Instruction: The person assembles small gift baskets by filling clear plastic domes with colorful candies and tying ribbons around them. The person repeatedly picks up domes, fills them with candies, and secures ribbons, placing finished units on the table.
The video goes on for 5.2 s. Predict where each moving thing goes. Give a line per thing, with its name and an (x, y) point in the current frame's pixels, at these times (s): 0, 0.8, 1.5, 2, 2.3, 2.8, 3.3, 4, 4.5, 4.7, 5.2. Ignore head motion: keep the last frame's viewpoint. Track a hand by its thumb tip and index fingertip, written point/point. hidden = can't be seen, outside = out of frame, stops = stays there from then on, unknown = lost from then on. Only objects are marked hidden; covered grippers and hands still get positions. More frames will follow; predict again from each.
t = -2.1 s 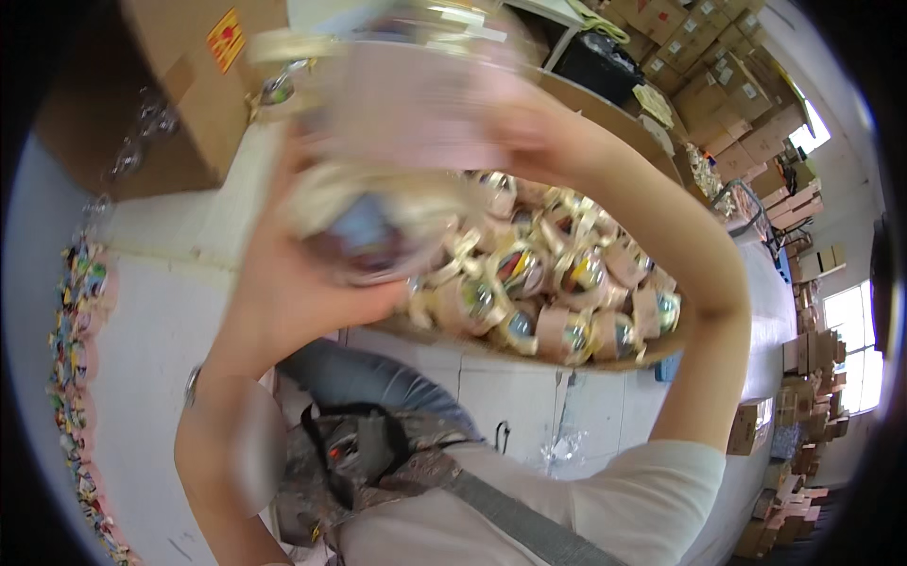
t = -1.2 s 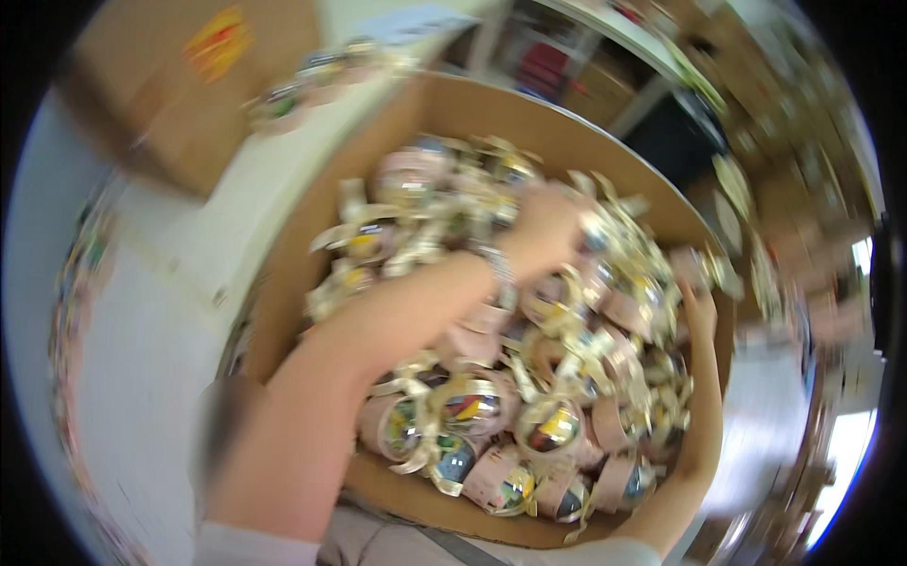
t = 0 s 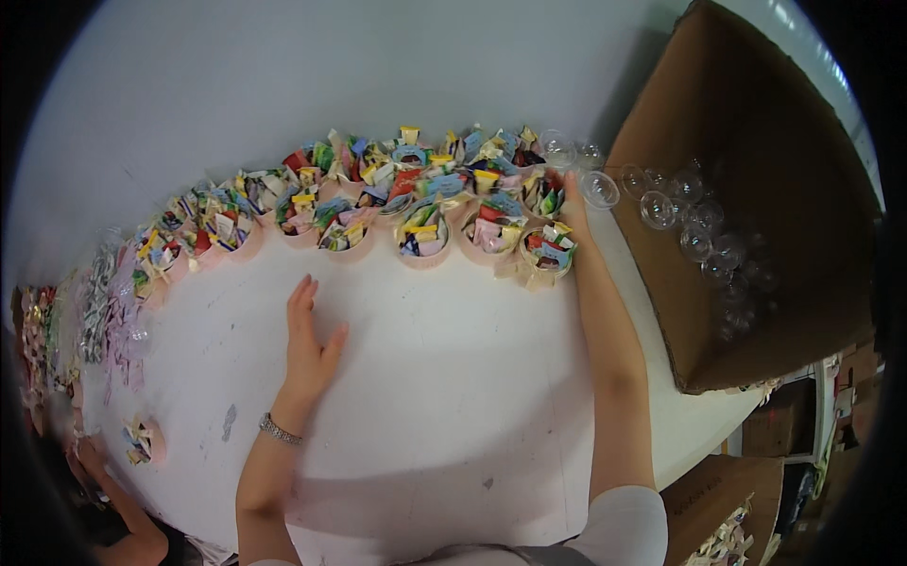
pink candy basket with cream ribbon: (543, 195) (460, 264) (419, 313) (408, 327) (408, 327) (408, 327) (408, 327) (410, 306) (434, 484) (435, 476) (449, 493)
pink candy basket with cream ribbon: (546, 252) (471, 318) (348, 330) (331, 338) stops
pink candy basket with cream ribbon: (490, 232) (490, 232) (281, 364) (255, 388) stops
pink candy basket with cream ribbon: hidden (502, 149) (402, 191) (382, 197) (382, 197) (382, 197) (382, 197) (382, 197) (382, 197) hidden hidden
clear plastic dome: hidden hidden hidden hidden hidden (499, 362) (509, 289) (515, 299) (493, 440) (487, 444) (470, 433)
left hand: (339, 325)/(314, 281) (500, 352)/(516, 326) (379, 382)/(370, 342) (463, 416)/(467, 381) (473, 407)/(475, 368) (444, 426)/(460, 396) (563, 450)/(567, 406) (439, 308)/(362, 291) (437, 549)/(359, 469) (459, 505)/(399, 437) (475, 512)/(399, 465)
right hand: (569, 169)/(544, 166) (508, 134)/(516, 137) (385, 205)/(405, 193) (730, 222)/(744, 222) (680, 208)/(693, 207) (544, 168)/(573, 147) (567, 276)/(511, 250) (514, 316)/(519, 276) (487, 495)/(483, 437) (472, 513)/(470, 455) (474, 489)/(458, 422)

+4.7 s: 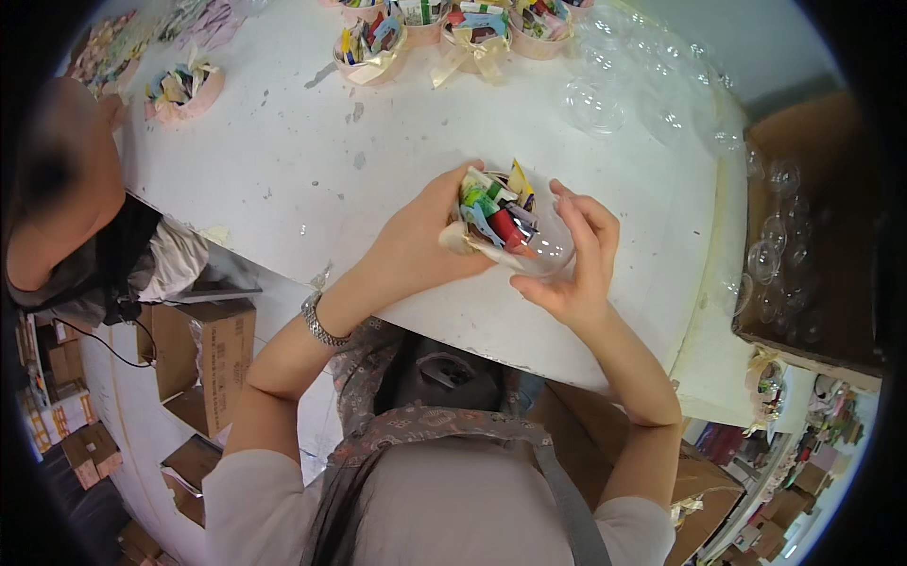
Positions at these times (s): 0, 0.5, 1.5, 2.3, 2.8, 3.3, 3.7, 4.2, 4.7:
pink candy basket with cream ribbon: (496, 215) (512, 224) (526, 220) (507, 269) (499, 274) (495, 272) (473, 250) (468, 238) (474, 241)
clear plastic dome: (544, 241) (540, 215) (531, 219) (507, 266) (494, 273) (495, 272) (468, 252) (469, 239) (473, 242)
left hand: (495, 268)/(477, 170) (507, 284)/(480, 168) (487, 251)/(472, 246) (455, 280)/(446, 279) (454, 269)/(439, 243) (460, 251)/(457, 216) (485, 267)/(495, 176) (450, 286)/(461, 185) (451, 279)/(469, 195)
right hand: (503, 283)/(556, 199) (537, 238)/(560, 166) (505, 238)/(520, 178) (485, 299)/(508, 227) (474, 303)/(506, 232) (474, 296)/(503, 229) (464, 306)/(492, 195) (470, 290)/(487, 202) (478, 284)/(495, 198)

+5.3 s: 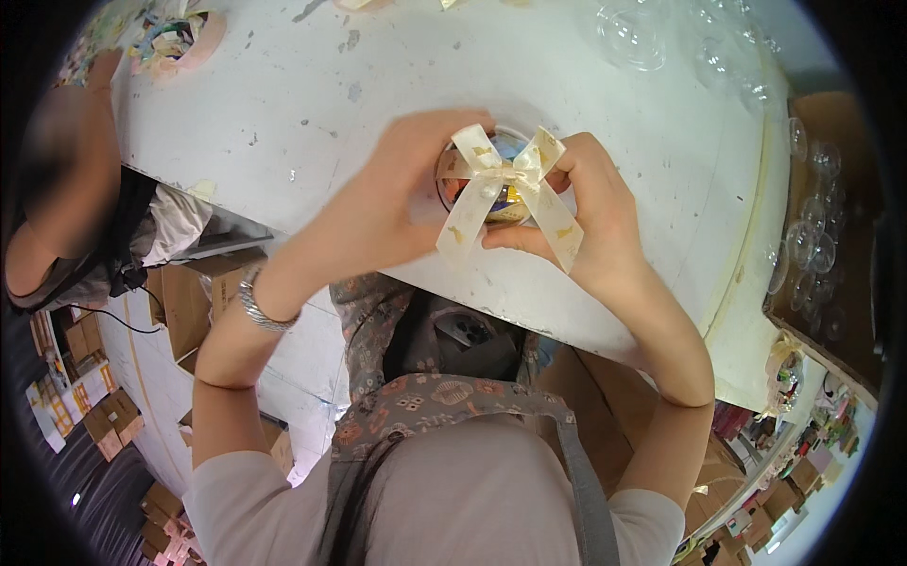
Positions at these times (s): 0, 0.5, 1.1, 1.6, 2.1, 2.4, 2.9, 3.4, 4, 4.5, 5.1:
pink candy basket with cream ribbon: (489, 180) (487, 192) (678, 157) (736, 136) stops
pink candy basket with cream ribbon: outside outside outside (480, 71) (475, 180) (489, 183) (497, 192) (507, 189) (486, 219) (481, 180) (472, 162)
clear plastic dome: (486, 181) (487, 192) (683, 157) (745, 137) stops
clear plastic dome: (632, 37) (632, 37) (632, 37) (598, 136) (552, 186) (499, 178) (498, 187) (509, 188) (489, 218) (481, 180) (473, 164)
left hand: (473, 240)/(484, 128) (487, 250)/(499, 136) (577, 100)/outside (488, 119)/(476, 26) (475, 216)/(488, 124) (460, 226)/(483, 140) (466, 215)/(461, 159) (444, 205)/(434, 187) (440, 171)/(441, 172) (461, 221)/(464, 85) (444, 213)/(450, 138)
right hand: (497, 242)/(534, 174) (505, 233)/(529, 157) (649, 171)/(712, 123) (627, 135)/(619, 104) (528, 224)/(551, 136) (470, 232)/(476, 160) (465, 244)/(488, 167) (476, 227)/(484, 177) (467, 250)/(460, 212) (497, 239)/(457, 115) (458, 226)/(505, 141)

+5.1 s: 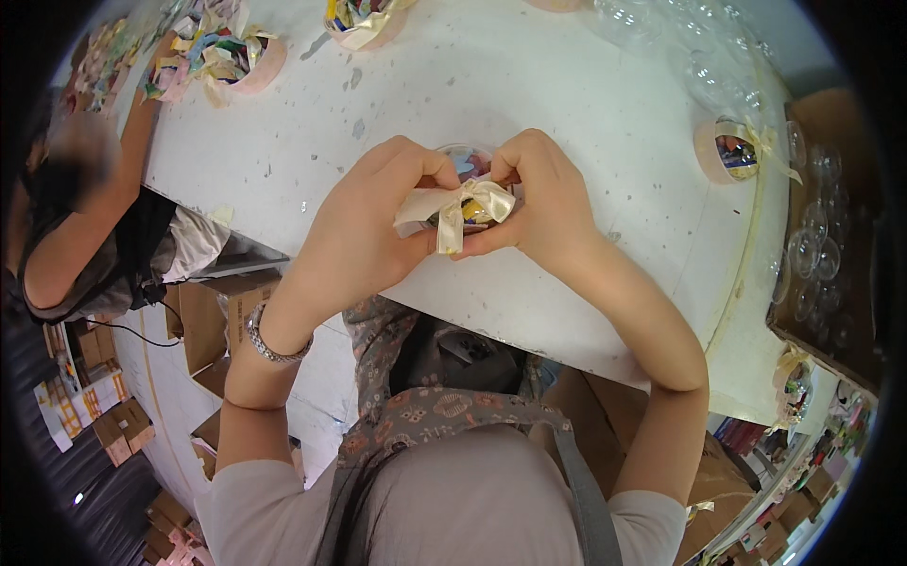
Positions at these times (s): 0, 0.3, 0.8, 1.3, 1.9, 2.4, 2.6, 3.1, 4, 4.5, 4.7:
pink candy basket with cream ribbon: (466, 191) (458, 189) (484, 221) (500, 239) (515, 245) (640, 186) (640, 186) (666, 180) (676, 172) stops
pink candy basket with cream ribbon: (366, 17) (366, 17) (366, 17) (366, 17) (366, 17) (366, 17) (366, 7) (407, 120) (469, 195) (480, 179) (502, 197)
clear plastic dome: (466, 192) (458, 190) (484, 220) (500, 241) (516, 247) (646, 185) (646, 185) (676, 180) (687, 171) stops
clear plastic dome: hidden hidden hidden hidden hidden (665, 46) (679, 60) (545, 208) (466, 195) (486, 177) (506, 195)
left hand: (442, 239)/(444, 170) (456, 233)/(448, 135) (488, 277)/(487, 148) (482, 282)/(504, 181) (512, 297)/(530, 199) (569, 172)/(526, 43) (411, 31)/outside (384, 177)/(344, 67) (482, 228)/(497, 148) (478, 230)/(488, 121) (434, 208)/(435, 152)
right hand: (455, 250)/(495, 171) (476, 240)/(499, 157) (486, 271)/(492, 167) (496, 280)/(511, 199) (504, 289)/(535, 205) (652, 52)/(655, 44) (665, 44)/(679, 45) (562, 198)/(569, 153) (453, 260)/(440, 221) (467, 231)/(457, 164) (482, 245)/(474, 181)

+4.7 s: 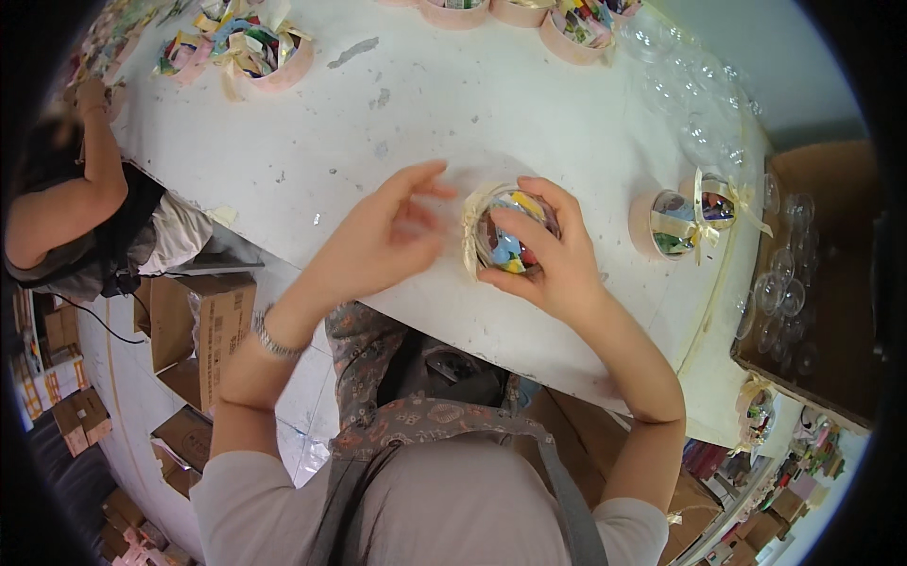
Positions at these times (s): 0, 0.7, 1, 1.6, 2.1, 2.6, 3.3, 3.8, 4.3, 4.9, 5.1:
pink candy basket with cream ribbon: (512, 233) (510, 249) (506, 230) (518, 224) (514, 227) (530, 222) (658, 218) (670, 202) stops
pink candy basket with cream ribbon: (578, 30) (578, 30) (578, 30) (578, 30) (578, 30) (578, 30) (578, 30) (568, 59) (533, 158) (531, 232) (531, 234)
clear plastic dome: (514, 232) (510, 245) (503, 229) (516, 225) (512, 231) (530, 226) (664, 220) (679, 204) stops
clear plastic dome: hidden hidden hidden hidden hidden hidden (701, 67) (582, 225) (584, 160) (537, 233) (534, 235)
left hand: (450, 237)/(451, 183) (467, 196)/(477, 175) (497, 261)/(523, 172) (494, 269)/(496, 191) (483, 264)/(517, 196) (508, 274)/(530, 169) (633, 249)/(650, 157) (537, 102)/(548, 80) (505, 197)/(524, 107) (488, 271)/(504, 208) (499, 255)/(505, 212)
right hand: (485, 275)/(490, 216) (478, 275)/(492, 220) (490, 291)/(517, 192) (512, 272)/(533, 202) (508, 268)/(542, 226) (515, 266)/(536, 174) (721, 93)/(694, 61) (554, 248)/(593, 193) (565, 171)/(599, 123) (508, 279)/(544, 208) (506, 280)/(536, 214)

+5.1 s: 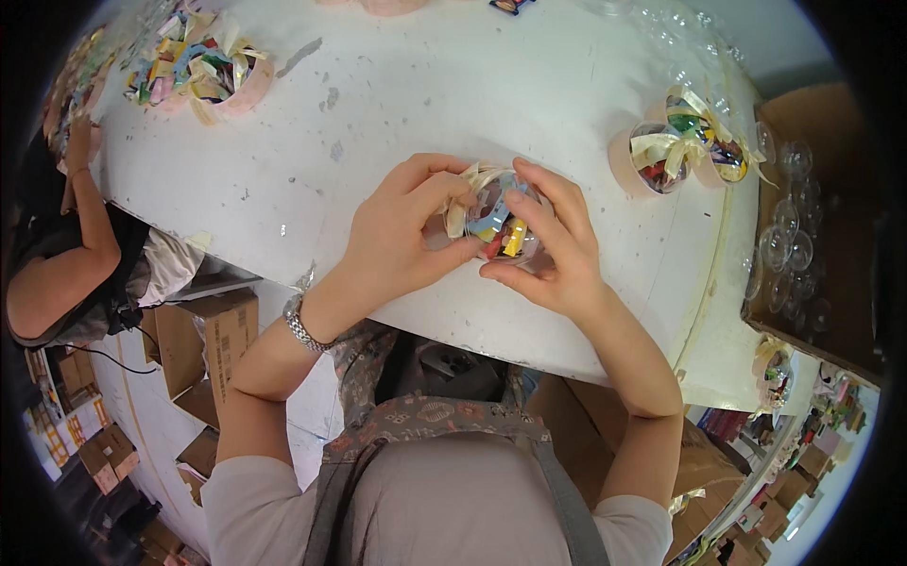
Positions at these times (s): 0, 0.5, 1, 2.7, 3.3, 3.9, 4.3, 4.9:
pink candy basket with cream ribbon: (496, 216) (502, 226) (514, 226) (490, 212) (489, 189) (653, 171) stops
pink candy basket with cream ribbon: (393, 4) (393, 4) (393, 4) (393, 4) (393, 4) (393, 4) (390, 2) (385, 200)
clear plastic dome: (507, 216) (508, 226) (519, 227) (491, 214) (490, 191) (662, 171) stops
clear plastic dome: hidden hidden hidden hidden hidden (678, 57) (583, 97) (521, 228)
left hand: (474, 242)/(472, 197) (449, 193)/(446, 172) (441, 168)/(447, 162) (467, 230)/(478, 164) (485, 232)/(469, 124) (558, 101)/(502, 11) (424, 28)/outside (421, 242)/(355, 145)
right hand: (484, 267)/(502, 194) (489, 259)/(489, 200) (486, 261)/(487, 196) (488, 240)/(511, 174) (494, 189)/(488, 152) (672, 47)/(679, 48) (557, 55)/(622, 70) (511, 191)/(529, 177)

